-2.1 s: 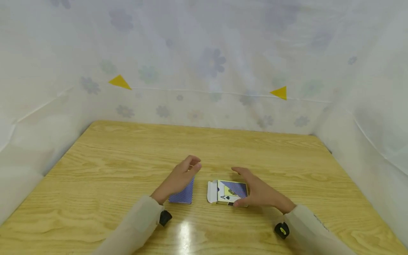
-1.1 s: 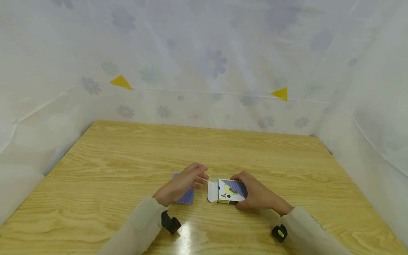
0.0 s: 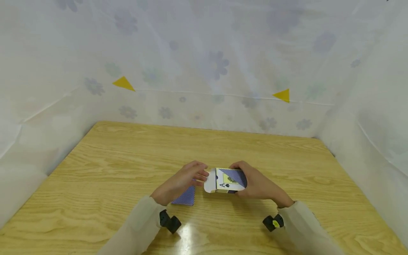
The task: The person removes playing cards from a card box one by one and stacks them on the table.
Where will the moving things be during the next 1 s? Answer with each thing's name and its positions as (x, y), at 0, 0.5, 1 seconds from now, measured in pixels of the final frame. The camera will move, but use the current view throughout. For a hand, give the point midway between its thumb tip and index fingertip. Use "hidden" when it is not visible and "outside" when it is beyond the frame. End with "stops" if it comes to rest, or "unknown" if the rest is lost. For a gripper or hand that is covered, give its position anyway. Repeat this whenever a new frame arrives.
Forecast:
playing card box: (231, 180) (228, 174) (228, 171)
right hand: (234, 181) (230, 175) (232, 171)

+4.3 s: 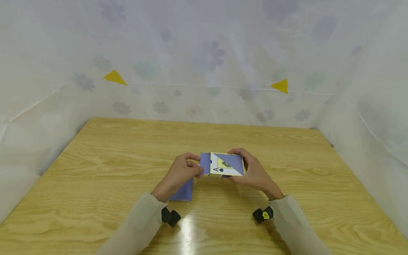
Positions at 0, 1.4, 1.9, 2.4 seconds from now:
left hand: (204, 165) (202, 164) (195, 158) (185, 160)

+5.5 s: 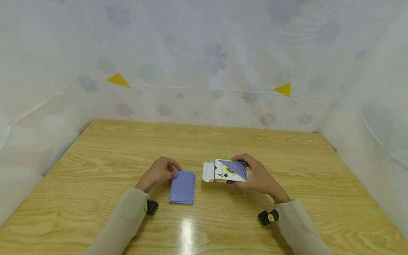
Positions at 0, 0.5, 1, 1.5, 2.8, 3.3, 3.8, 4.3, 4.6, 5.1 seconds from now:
left hand: (180, 173) (179, 175) (180, 175) (183, 166) (208, 171) (211, 172) (211, 171) (208, 169) (202, 168) (200, 166)

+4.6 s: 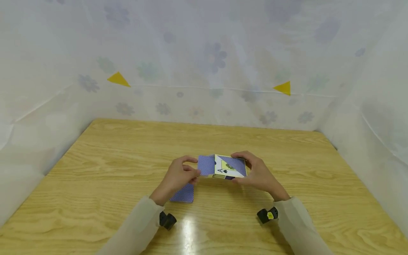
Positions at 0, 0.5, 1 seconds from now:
left hand: (202, 167) (199, 165) (192, 163)

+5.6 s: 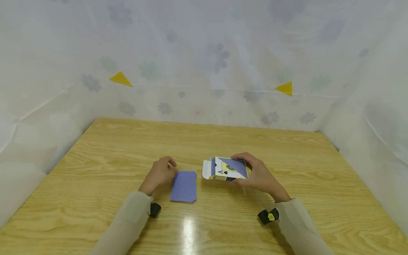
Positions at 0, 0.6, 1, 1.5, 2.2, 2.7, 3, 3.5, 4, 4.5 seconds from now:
blue-backed playing card: (213, 166) (213, 166) (213, 166) (208, 171) (208, 168) (210, 165) (209, 167) (206, 164) (205, 162) (200, 164)
left hand: (177, 169) (192, 166) (204, 170) (208, 171) (205, 169) (204, 166) (202, 168) (196, 166) (191, 162) (185, 160)

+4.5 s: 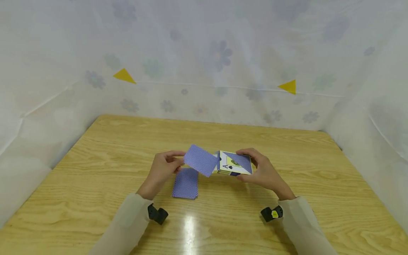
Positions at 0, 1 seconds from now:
blue-backed playing card: (201, 161) (186, 179)

